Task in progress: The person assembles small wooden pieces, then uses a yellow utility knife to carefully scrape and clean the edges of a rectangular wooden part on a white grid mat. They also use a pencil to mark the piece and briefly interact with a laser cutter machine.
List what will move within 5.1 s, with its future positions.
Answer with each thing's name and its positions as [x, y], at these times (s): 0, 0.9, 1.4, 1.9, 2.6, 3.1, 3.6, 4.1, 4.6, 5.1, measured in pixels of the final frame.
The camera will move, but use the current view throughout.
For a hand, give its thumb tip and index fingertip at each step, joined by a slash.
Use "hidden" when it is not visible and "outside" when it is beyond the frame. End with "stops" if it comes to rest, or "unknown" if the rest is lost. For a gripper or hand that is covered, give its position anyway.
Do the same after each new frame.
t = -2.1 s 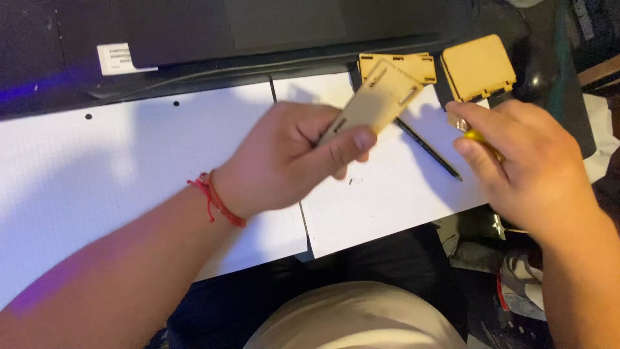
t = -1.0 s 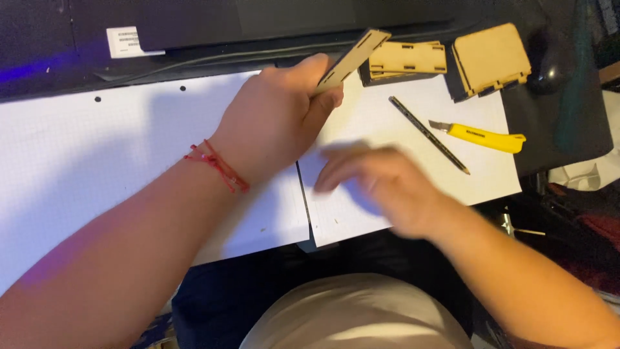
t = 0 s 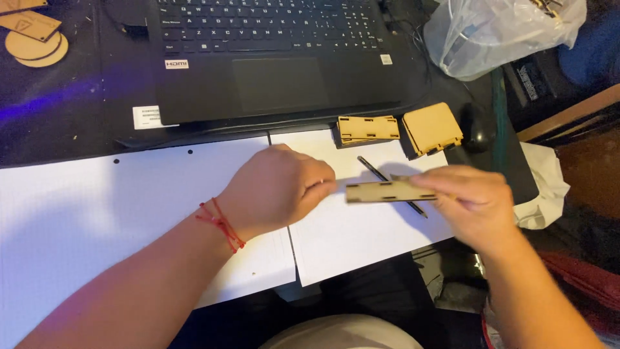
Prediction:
bunch of slotted wooden panels: [391, 191] [362, 137] [366, 139] [373, 198] [376, 196] [382, 191] [371, 140] [362, 130] [371, 130] [371, 130]
left hand: [332, 183]/[307, 200] [328, 191]/[324, 199] [322, 170]/[329, 167] [347, 221]/[344, 196] [352, 221]/[322, 211] [349, 202]/[346, 205] [332, 169]/[323, 181] [334, 169]/[337, 182] [345, 186]/[358, 181] [341, 192]/[332, 196]
right hand: [427, 194]/[418, 182] [374, 152]/[368, 130] [387, 140]/[374, 138] [383, 188]/[374, 190] [390, 184]/[381, 190] [396, 179]/[389, 184] [394, 140]/[380, 130] [369, 147]/[373, 125] [356, 188]/[352, 186] [392, 154]/[397, 120]

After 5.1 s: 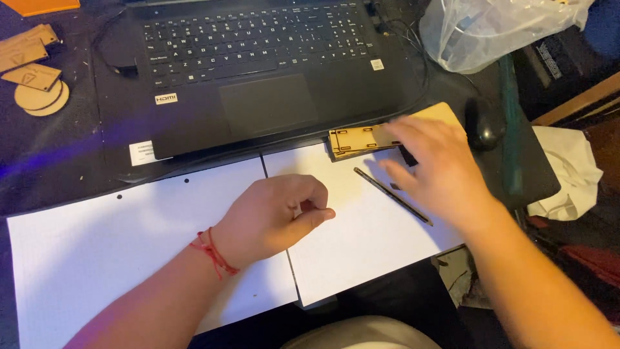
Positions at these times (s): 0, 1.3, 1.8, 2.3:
slotted rectangular wooden panel: hidden [351, 189] [323, 226] [323, 226]
left hand: [326, 213]/[318, 216] [296, 176]/[285, 186] [316, 197]/[299, 205] [305, 183]/[338, 177]
right hand: [382, 165]/[385, 128] [369, 203]/[361, 192] [325, 201]/[323, 175] [338, 178]/[334, 173]

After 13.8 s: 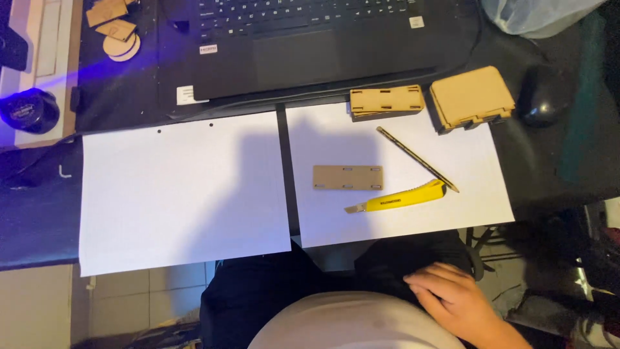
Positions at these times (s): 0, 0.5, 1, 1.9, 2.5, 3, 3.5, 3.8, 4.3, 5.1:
yellow utility knife: [399, 199] [399, 199] [389, 204] [348, 179] [347, 178] [349, 179] [347, 179] stops
slotted rectangular wooden panel: [348, 177] [348, 177] [348, 177] [335, 183] [333, 183] [332, 182] [333, 183] [339, 187] [333, 184] [339, 188]
right hand: [413, 287]/[406, 280] [421, 207]/[416, 187] [389, 214]/[387, 191] [355, 182]/[345, 167] [358, 177]/[348, 168] [359, 181]/[350, 168] [358, 176]/[349, 168] [370, 179]/[347, 167] [370, 174]/[339, 165] [370, 168]/[339, 163]

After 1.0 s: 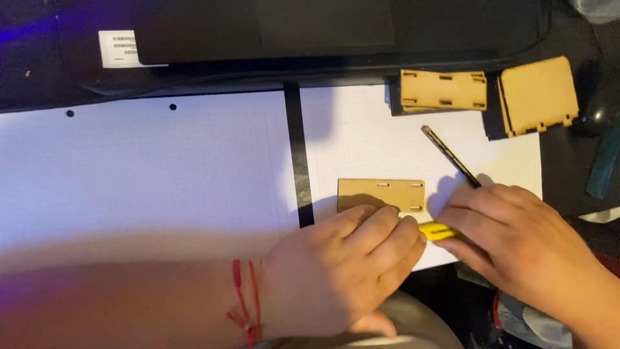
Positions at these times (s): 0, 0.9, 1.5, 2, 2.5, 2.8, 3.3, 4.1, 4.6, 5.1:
yellow utility knife: [438, 231] [383, 192] [379, 189] [380, 189] [378, 190] [375, 191] [371, 190] [374, 189] [379, 189] [370, 194]
slotted rectangular wooden panel: [381, 196] [364, 195] [363, 196] [362, 195] [362, 196] [365, 198] [361, 197] [365, 200] [366, 201] [361, 198]
left hand: outside/[419, 233] [373, 245]/[388, 219] [369, 230]/[383, 207] [368, 234]/[386, 206] [366, 229]/[384, 204] [379, 252]/[396, 218] [363, 221]/[373, 207] [357, 224]/[383, 209] [355, 226]/[380, 210] [356, 220]/[374, 203]
right hand: [439, 245]/[439, 215] [395, 199]/[382, 177] [399, 191]/[386, 178] [396, 194]/[387, 177] [397, 189]/[386, 177] [414, 195]/[382, 175] [417, 189]/[373, 172] [419, 183]/[372, 170] [407, 187]/[383, 177] [409, 180]/[389, 174]

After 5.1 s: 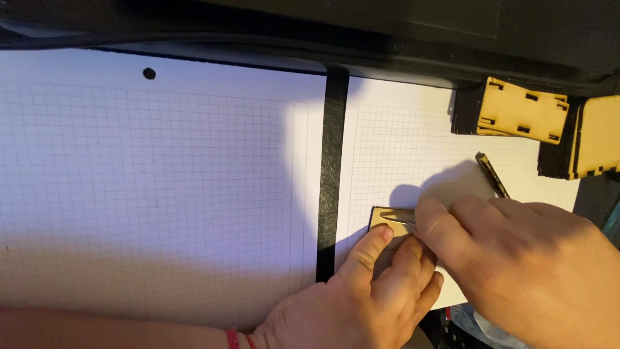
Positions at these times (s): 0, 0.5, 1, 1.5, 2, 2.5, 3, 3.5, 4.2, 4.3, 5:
yellow utility knife: [409, 224] [414, 221] [415, 224] [398, 219] [398, 217] [397, 218] [398, 219] [404, 218] [410, 219] [415, 213] hidden
left hand: [399, 265]/[426, 247] [412, 300]/[444, 267] [415, 279]/[425, 252] [402, 282]/[420, 257] [407, 289]/[434, 255] [410, 284]/[432, 254] [412, 275]/[428, 249] [409, 274]/[426, 247] [402, 287]/[428, 256] [406, 300]/[432, 262] [414, 291]/[428, 255]
right hand: [466, 219]/[442, 207] [460, 226]/[441, 214] [452, 236]/[430, 205] [435, 234]/[427, 219] [440, 237]/[425, 218] [433, 238]/[421, 213] [444, 224]/[428, 208] [454, 224]/[432, 213] [444, 250]/[430, 220] [447, 246]/[424, 202] [434, 230]/[432, 207]

